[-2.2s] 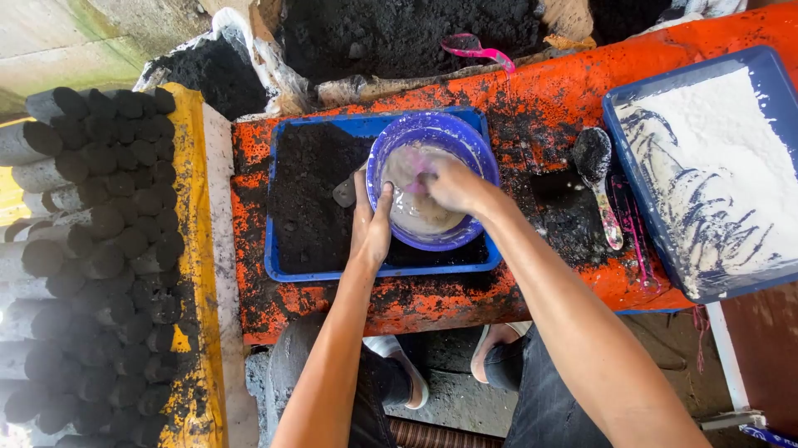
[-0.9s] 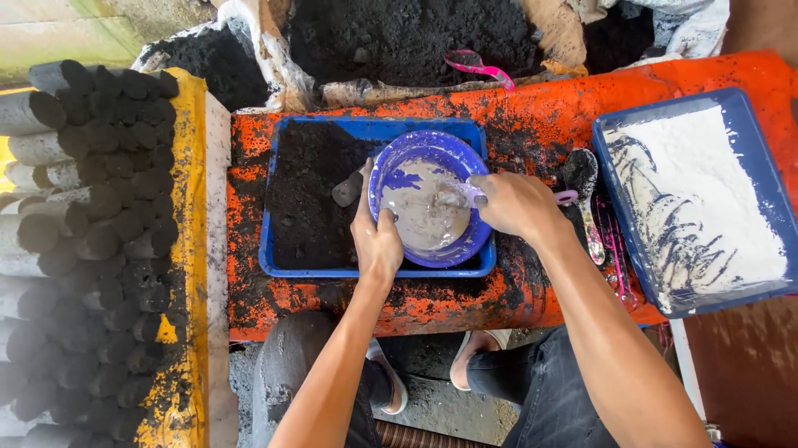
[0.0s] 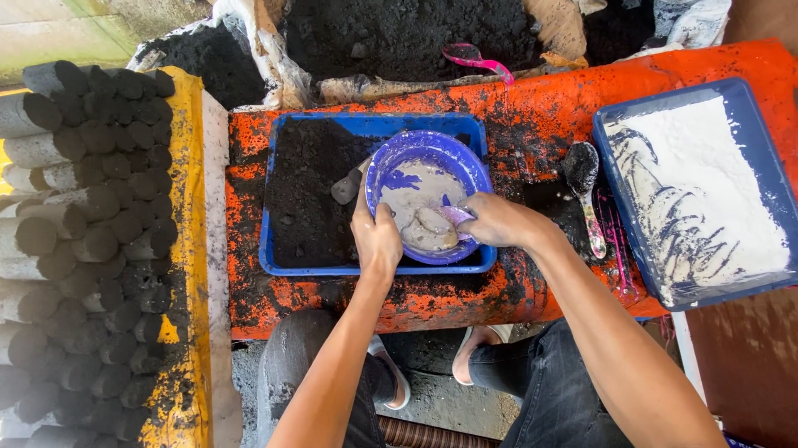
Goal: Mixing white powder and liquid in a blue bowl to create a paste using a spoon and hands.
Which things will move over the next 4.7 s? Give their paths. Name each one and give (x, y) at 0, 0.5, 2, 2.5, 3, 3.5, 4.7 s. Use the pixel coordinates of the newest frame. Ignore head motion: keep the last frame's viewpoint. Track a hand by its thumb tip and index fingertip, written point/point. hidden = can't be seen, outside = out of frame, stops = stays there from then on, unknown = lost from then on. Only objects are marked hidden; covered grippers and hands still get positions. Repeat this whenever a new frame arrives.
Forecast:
round blue plastic bowl: (429, 197) (429, 196) (421, 179) stops
lilac plastic rice spoon: (460, 218) (447, 219) (458, 177) (458, 175) (463, 178) (459, 177) (454, 181)
right hand: (468, 222)/(463, 214) (453, 227)/(445, 222) (470, 186)/(459, 171) (462, 185)/(465, 167) (465, 192)/(469, 168) (459, 182)/(465, 170) (446, 176)/(455, 164)

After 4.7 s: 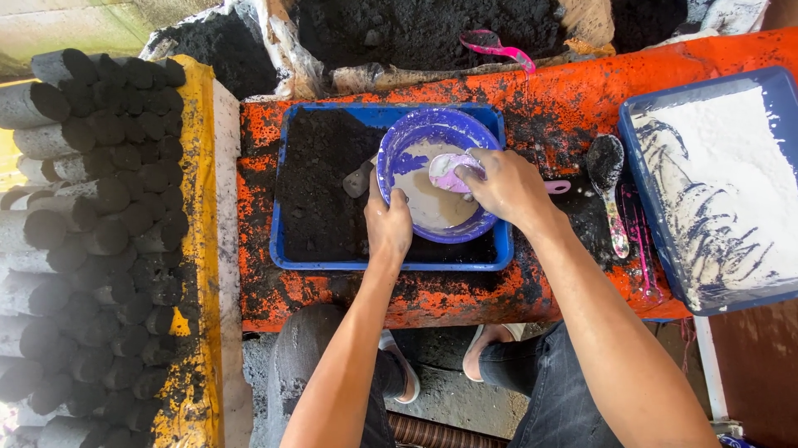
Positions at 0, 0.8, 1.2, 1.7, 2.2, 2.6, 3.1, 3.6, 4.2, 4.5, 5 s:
right hand: (464, 169)/(473, 156) (456, 159)/(474, 159) (443, 166)/(476, 162) (453, 173)/(471, 159) (438, 183)/(470, 162) (434, 185)/(469, 159) (442, 181)/(471, 151) (470, 164)/(472, 156) (439, 183)/(471, 159) (455, 199)/(460, 166) (462, 195)/(470, 155)

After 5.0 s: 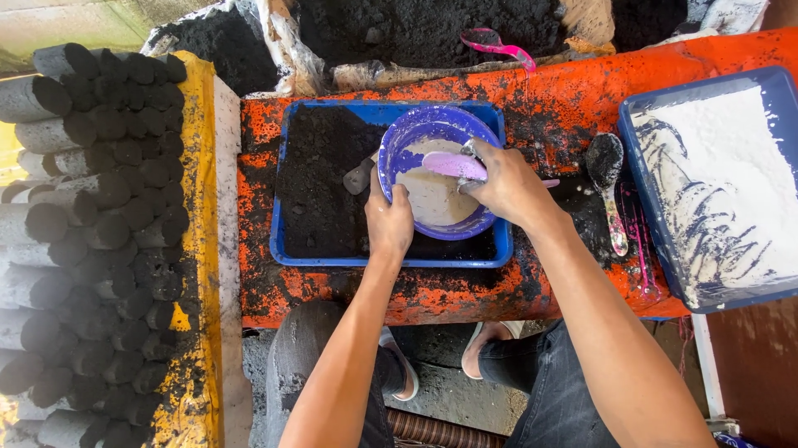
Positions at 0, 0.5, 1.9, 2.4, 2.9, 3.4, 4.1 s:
round blue plastic bowl: (440, 172) (442, 172) (456, 162) (461, 161) (461, 159) (455, 155) (436, 143)
lilac plastic rice spoon: (471, 168) (480, 161) (505, 121) (504, 131) (508, 139) (503, 175) (509, 210)
left hand: (399, 188)/(383, 165) (401, 189)/(383, 164) (414, 198)/(416, 190) (415, 198)/(425, 194) (415, 197)/(425, 196) (418, 207)/(415, 174) (362, 163)/(392, 149)
right hand: (463, 192)/(471, 152) (468, 179)/(481, 143) (507, 131)/(515, 116) (500, 137)/(507, 125) (499, 147)/(512, 131) (489, 174)/(504, 151) (479, 196)/(495, 180)

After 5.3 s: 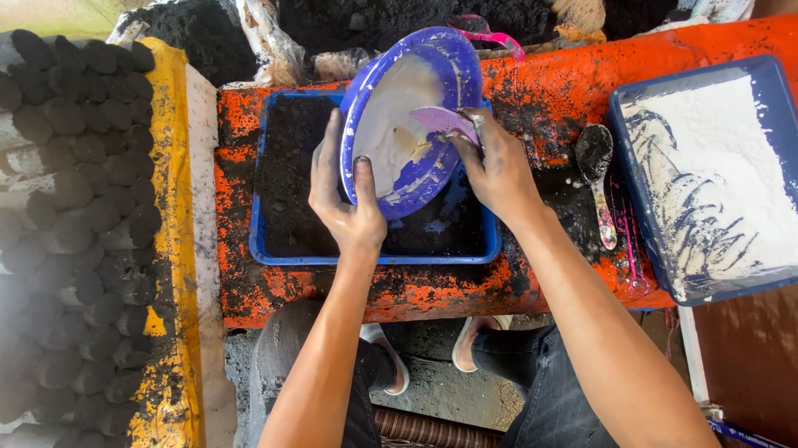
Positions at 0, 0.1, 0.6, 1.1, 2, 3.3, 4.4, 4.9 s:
round blue plastic bowl: (410, 123) (410, 124) (410, 133) (406, 148) (394, 164) (439, 178) (460, 148) (438, 130)
lilac plastic rice spoon: (459, 124) (456, 126) (446, 136) (438, 141) (442, 148) (502, 128) (529, 102) (523, 123)
left hand: (361, 159)/(331, 116) (368, 155)/(320, 111) (371, 144)/(307, 103) (372, 134)/(316, 92) (356, 152)/(340, 131) (406, 177)/(400, 190) (421, 212)/(435, 189) (417, 207)/(405, 177)
right hand: (448, 139)/(454, 124) (445, 142)/(451, 124) (444, 155)/(449, 130) (438, 160)/(436, 121) (444, 167)/(444, 146) (508, 133)/(511, 130) (519, 125)/(574, 79) (514, 134)/(532, 109)

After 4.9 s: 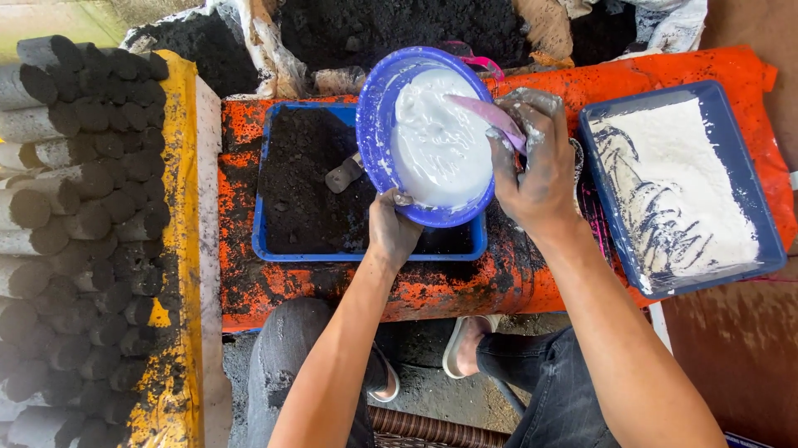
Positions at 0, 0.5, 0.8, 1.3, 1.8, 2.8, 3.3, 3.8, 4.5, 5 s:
round blue plastic bowl: (429, 137) (417, 123) (415, 112) (410, 105) (408, 91) (401, 126) (406, 162) (389, 175) (417, 201) (477, 175)
lilac plastic rice spoon: (504, 122) (514, 148) (517, 137) (510, 129) (497, 115) (455, 143) (451, 165) (451, 161) (473, 144) (550, 97)
left hand: (410, 205)/(398, 180) (399, 184)/(384, 158) (386, 180)/(368, 155) (376, 179)/(357, 159) (378, 163)/(361, 136) (379, 148)/(340, 120) (381, 163)/(346, 139) (353, 160)/(326, 153) (372, 184)/(372, 205) (439, 212)/(467, 221)
right hand: (496, 132)/(510, 110) (503, 141)/(522, 124) (514, 134)/(528, 120) (511, 129)/(524, 116) (494, 123)/(503, 106) (450, 161)/(457, 142) (452, 181)/(452, 160) (456, 178)/(450, 152) (470, 158)/(481, 137) (540, 108)/(548, 93)

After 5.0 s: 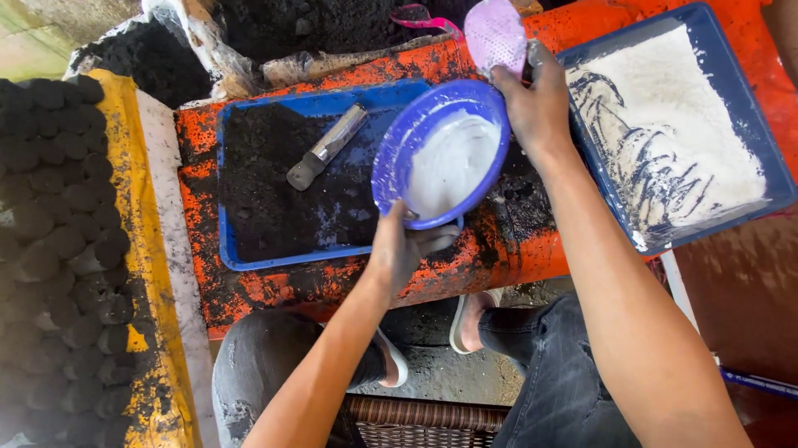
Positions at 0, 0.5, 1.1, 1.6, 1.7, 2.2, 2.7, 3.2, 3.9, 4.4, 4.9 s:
round blue plastic bowl: (440, 154) (447, 160) (438, 151) (409, 111) (401, 102) (370, 89) (384, 92) (366, 101) (352, 127) (343, 132) (314, 157)
lilac plastic rice spoon: (505, 56) (484, 51) (480, 61) (475, 92) (471, 86) (424, 145) (416, 186) (425, 183) (441, 164) (444, 163) (439, 178)
left hand: (404, 200)/(438, 205) (430, 218)/(461, 215) (427, 215)/(440, 206) (380, 190)/(369, 166) (372, 185)/(364, 164) (339, 172)/(290, 122) (338, 170)/(289, 99) (311, 171)/(282, 96) (299, 154)/(287, 91) (292, 153)/(281, 75) (261, 105)/(262, 121)
right hand: (496, 70)/(504, 50) (477, 64)/(482, 38) (471, 68)/(480, 53) (476, 88)/(484, 63) (471, 86)/(482, 61) (429, 150)/(419, 141) (414, 198)/(397, 169) (420, 194)/(403, 161) (439, 181)/(438, 137) (439, 174)/(434, 139) (439, 192)/(428, 158)

